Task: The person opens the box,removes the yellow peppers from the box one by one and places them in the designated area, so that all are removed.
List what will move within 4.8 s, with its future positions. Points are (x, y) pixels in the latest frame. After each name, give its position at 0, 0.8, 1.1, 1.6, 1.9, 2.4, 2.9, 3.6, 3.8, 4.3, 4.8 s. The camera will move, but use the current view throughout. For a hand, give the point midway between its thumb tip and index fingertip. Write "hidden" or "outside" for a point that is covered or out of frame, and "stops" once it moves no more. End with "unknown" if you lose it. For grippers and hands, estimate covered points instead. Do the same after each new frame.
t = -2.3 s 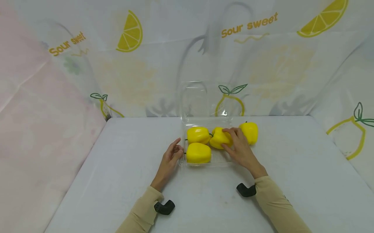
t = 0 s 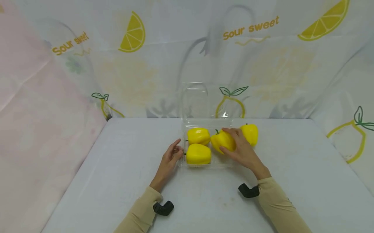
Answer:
yellow bell pepper: (223, 142) (228, 135) (231, 134) (237, 131) (240, 130) (244, 129) (248, 128) (255, 125) (259, 125) (263, 126) (266, 127)
right hand: (219, 140) (227, 133) (229, 131) (238, 128) (242, 126) (245, 125) (249, 123) (259, 120) (262, 119) (266, 119) (271, 120)

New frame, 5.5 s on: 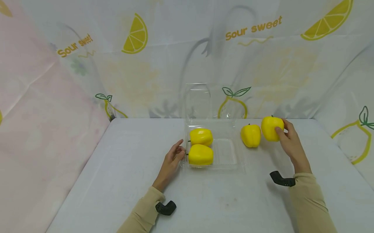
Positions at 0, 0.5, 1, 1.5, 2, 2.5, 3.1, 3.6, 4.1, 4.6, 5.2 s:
yellow bell pepper: (272, 128) (272, 130) (272, 132) (271, 133) stops
right hand: (278, 122) (278, 124) (276, 126) (276, 127) stops

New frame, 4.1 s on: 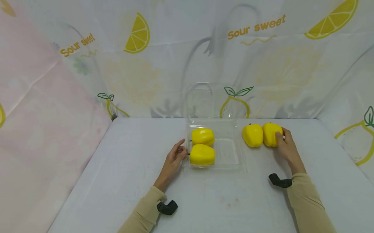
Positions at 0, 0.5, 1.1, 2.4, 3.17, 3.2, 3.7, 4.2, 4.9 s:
right hand: (278, 129) (278, 129) (278, 130) (283, 120) (275, 119) (275, 119) (264, 123) (253, 126) (235, 136)

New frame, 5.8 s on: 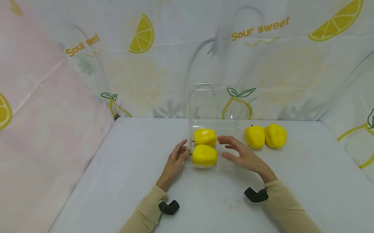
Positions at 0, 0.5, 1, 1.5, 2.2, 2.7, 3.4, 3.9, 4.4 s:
right hand: (217, 147) (208, 154) (205, 156) (205, 156) (205, 155) (204, 155) (204, 156) (205, 155) (209, 149)

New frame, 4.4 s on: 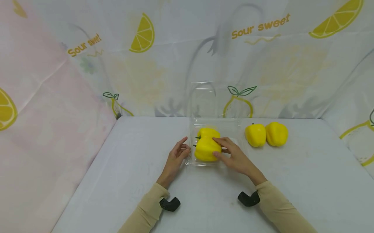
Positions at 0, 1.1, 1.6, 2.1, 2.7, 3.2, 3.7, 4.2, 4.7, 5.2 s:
yellow bell pepper: (208, 150) (212, 151) (214, 151) (215, 150) (217, 150) (220, 148) (229, 139) (243, 134) (251, 133) (257, 133)
right hand: (209, 147) (212, 149) (211, 147) (213, 147) (213, 147) (216, 145) (228, 136) (242, 131) (251, 128) (256, 128)

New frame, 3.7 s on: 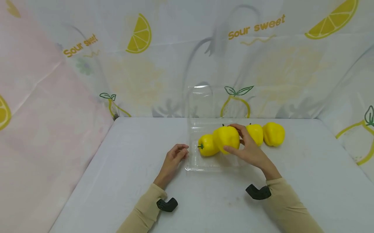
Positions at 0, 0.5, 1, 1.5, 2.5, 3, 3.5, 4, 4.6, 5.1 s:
yellow bell pepper: (226, 139) (240, 134) (249, 133) (254, 133) (260, 139) (262, 143) (263, 149) (263, 154) stops
right hand: (225, 137) (239, 131) (248, 128) (253, 128) (257, 134) (258, 139) (259, 145) (258, 150) stops

